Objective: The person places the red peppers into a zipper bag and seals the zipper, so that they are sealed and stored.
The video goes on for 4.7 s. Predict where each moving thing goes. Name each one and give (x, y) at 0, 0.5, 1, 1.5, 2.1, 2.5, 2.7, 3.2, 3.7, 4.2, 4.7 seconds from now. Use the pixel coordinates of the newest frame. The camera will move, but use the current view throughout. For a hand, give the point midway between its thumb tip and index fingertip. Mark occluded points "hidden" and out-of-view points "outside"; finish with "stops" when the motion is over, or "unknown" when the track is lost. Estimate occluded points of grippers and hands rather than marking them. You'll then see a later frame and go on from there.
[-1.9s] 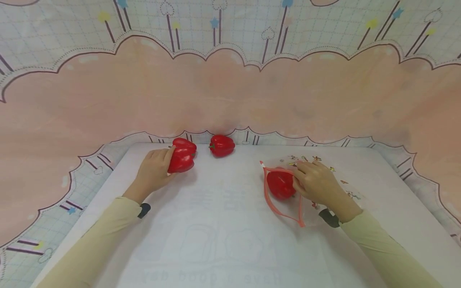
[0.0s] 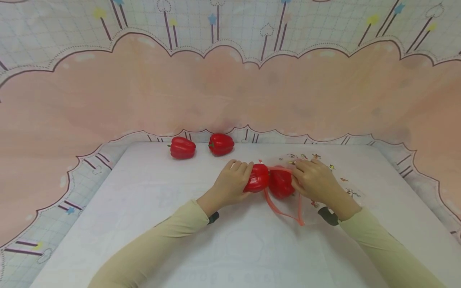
red bell pepper: (256, 178) (258, 178) (264, 179) (269, 186) (272, 195) (274, 200) (275, 200) (274, 189) (275, 182) (279, 181) (280, 181)
red bell pepper: (281, 182) (282, 183) (285, 183) (289, 185) (293, 186) (292, 186) (292, 187) (294, 184) (313, 166) (318, 165) (319, 165)
left hand: (248, 179) (251, 179) (257, 180) (261, 186) (265, 193) (265, 197) (266, 196) (266, 183) (264, 177) (264, 174) (260, 172)

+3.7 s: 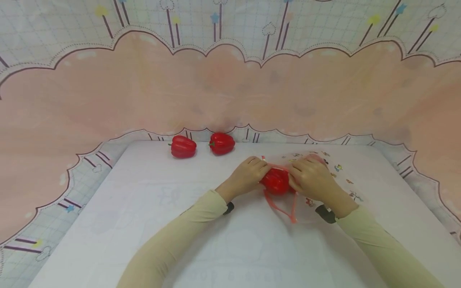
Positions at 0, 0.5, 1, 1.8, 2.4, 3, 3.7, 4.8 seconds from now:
left hand: (265, 176) (264, 173) (261, 172) (230, 162) (186, 147) (177, 145) (176, 145) (173, 150)

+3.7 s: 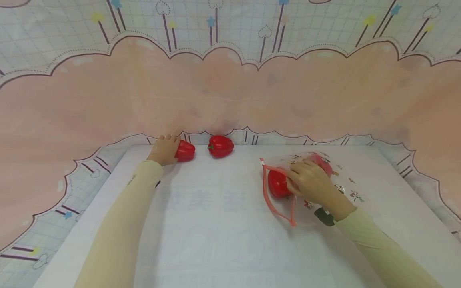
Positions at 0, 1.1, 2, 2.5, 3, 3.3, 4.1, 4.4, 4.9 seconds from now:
red bell pepper: (182, 151) (182, 154) (186, 155) (195, 160) (209, 168) (223, 172) (249, 180) (255, 181) (256, 181)
left hand: (174, 148) (172, 154) (176, 155) (185, 161) (199, 166) (212, 171) (237, 180) (243, 180) (245, 182)

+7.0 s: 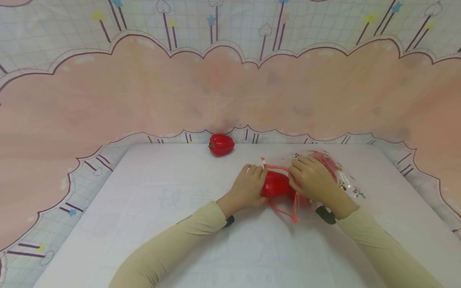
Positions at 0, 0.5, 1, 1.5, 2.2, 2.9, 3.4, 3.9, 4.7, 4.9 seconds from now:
red bell pepper: (299, 190) (299, 191) (304, 196) (308, 196) (311, 199) (311, 199) (311, 199) (311, 199) hidden hidden
red bell pepper: (274, 185) (274, 180) (277, 182) (279, 177) (283, 179) stops
left hand: (263, 183) (262, 182) (266, 181) (263, 177) (259, 173) (256, 166) (232, 154) (214, 143) stops

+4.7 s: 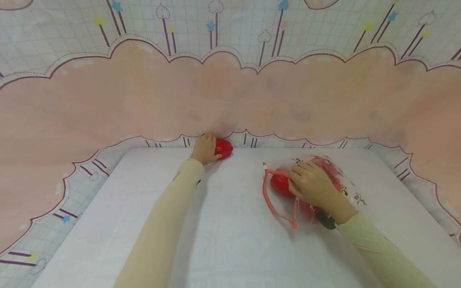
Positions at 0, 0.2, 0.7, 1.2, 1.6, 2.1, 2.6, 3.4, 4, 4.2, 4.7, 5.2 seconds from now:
red bell pepper: (220, 148) (221, 148) (222, 149) (222, 150) (224, 149) (230, 154) (241, 173) (262, 188) (264, 185) (267, 186) (277, 186) (278, 184)
left hand: (213, 147) (212, 147) (214, 150) (215, 150) (216, 150) (220, 155) (231, 173) (252, 188) (256, 187) (258, 187) (268, 188) (263, 190)

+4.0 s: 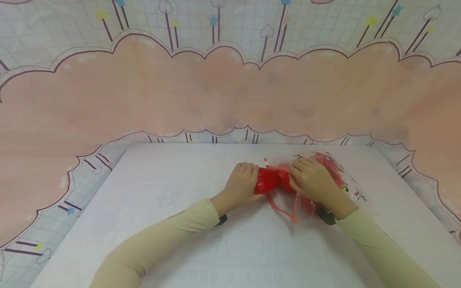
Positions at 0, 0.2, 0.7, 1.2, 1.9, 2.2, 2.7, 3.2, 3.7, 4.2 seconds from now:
red bell pepper: (265, 181) (268, 181) (278, 182) (279, 180) (284, 183) (283, 183) (284, 182) (282, 179) (281, 181) (279, 184)
red bell pepper: (325, 165) (325, 165) (325, 165) (325, 165) (325, 165) (325, 165) (326, 164) (323, 163) (316, 160) (306, 156)
clear printed zipper bag with red seal: (312, 185) (312, 184) (313, 184) (313, 185) (313, 184) (313, 184) (312, 185) (311, 187) (306, 187) (302, 185)
left hand: (257, 182) (259, 183) (269, 184) (264, 185) (263, 177) (260, 175) (256, 173) (256, 163) (252, 169) (245, 173)
right hand: (286, 175) (285, 175) (286, 175) (286, 174) (286, 175) (285, 176) (281, 181) (271, 193) (272, 206) (280, 212)

